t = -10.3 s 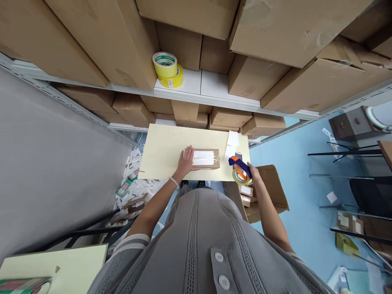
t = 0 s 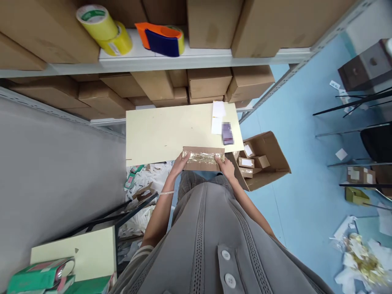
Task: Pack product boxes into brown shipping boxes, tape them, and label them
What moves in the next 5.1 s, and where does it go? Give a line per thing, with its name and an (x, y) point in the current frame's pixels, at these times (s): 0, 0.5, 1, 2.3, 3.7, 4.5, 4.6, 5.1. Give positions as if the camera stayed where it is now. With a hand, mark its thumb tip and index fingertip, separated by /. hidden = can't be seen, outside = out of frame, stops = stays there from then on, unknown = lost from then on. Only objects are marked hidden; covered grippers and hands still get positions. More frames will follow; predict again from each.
small brown shipping box: (203, 158) (247, 179) (258, 182) (173, 126) stops
left hand: (190, 154)/(190, 151) (240, 179)/(235, 174) (252, 185)/(243, 175) (150, 133)/(155, 132) (217, 119)/(213, 118) (216, 118)/(217, 124) (215, 119)/(215, 126) (214, 122)/(214, 128)
right hand: (216, 156)/(219, 160) (263, 172)/(264, 175) (278, 179)/(274, 175) (190, 120)/(193, 125) (229, 121)/(229, 128) (213, 115)/(216, 116) stops

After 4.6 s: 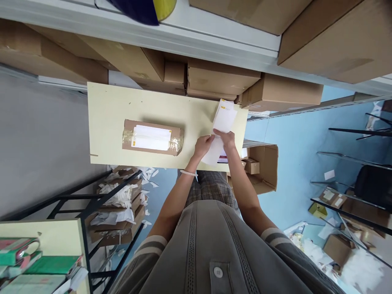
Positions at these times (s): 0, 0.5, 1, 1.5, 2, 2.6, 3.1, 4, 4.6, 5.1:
white shipping label: (213, 151) (213, 154) (206, 159) (185, 160) (132, 172) (81, 222) (14, 243) outside outside outside
left hand: (215, 135)/(212, 145) (211, 141)/(209, 149) (206, 155)/(203, 156) (181, 157)/(180, 153) (121, 172)/(103, 161) (75, 231)/(88, 209) outside/(26, 234) outside outside outside
right hand: (213, 130)/(217, 130) (214, 131)/(218, 131) (220, 131)/(221, 132) (198, 169)/(193, 167) (144, 196)/(153, 189) (49, 245)/(70, 233) outside/(17, 262) outside/(10, 216) (11, 249)/outside (23, 235)/outside

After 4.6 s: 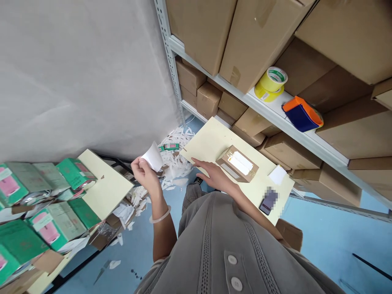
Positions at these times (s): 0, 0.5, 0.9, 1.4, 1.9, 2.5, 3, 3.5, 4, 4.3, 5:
small brown shipping box: (238, 165) (238, 165) (238, 165) (238, 165) (238, 165) (236, 164) (233, 166) (231, 165) (231, 165) (231, 165) (227, 167)
white shipping label: (153, 158) (201, 152) (216, 163) (224, 170) (224, 170) (222, 172) (223, 171) (223, 167) (227, 164) (227, 165) (223, 168)
left hand: (141, 158)/(145, 159) (216, 159)/(212, 155) (235, 165)/(232, 156) (234, 158)/(231, 159) (237, 156)/(232, 158) (234, 156)/(231, 159) (233, 156)/(230, 158) (233, 156)/(225, 151) (233, 157)/(226, 155) stops
right hand: (197, 175)/(190, 158) (214, 172)/(213, 162) (239, 167)/(239, 167) (259, 171)/(258, 174) (253, 167)/(254, 170) (249, 168)/(249, 169) (248, 168)/(251, 172) (248, 168)/(252, 175) (248, 168)/(248, 176) stops

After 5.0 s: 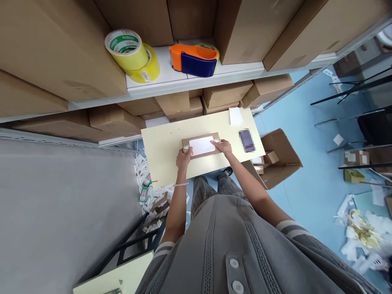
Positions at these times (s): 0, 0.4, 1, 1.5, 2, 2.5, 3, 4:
small brown shipping box: (202, 146) (196, 148) (236, 167) (286, 154) (271, 146) (271, 146) (271, 146) hidden
white shipping label: (202, 146) (195, 148) (232, 167) (283, 154) (270, 146) (270, 146) (270, 146) hidden
left hand: (191, 148)/(187, 150) (191, 150)/(187, 150) (259, 162)/(248, 157) (328, 152)/(316, 140) (269, 167)/(260, 158) (243, 216)/(230, 209) outside outside
right hand: (212, 142)/(218, 143) (212, 144)/(218, 145) (279, 165)/(278, 169) (338, 167)/(331, 168) (302, 159)/(298, 157) (243, 169)/(235, 162) (233, 196)/(227, 188) outside

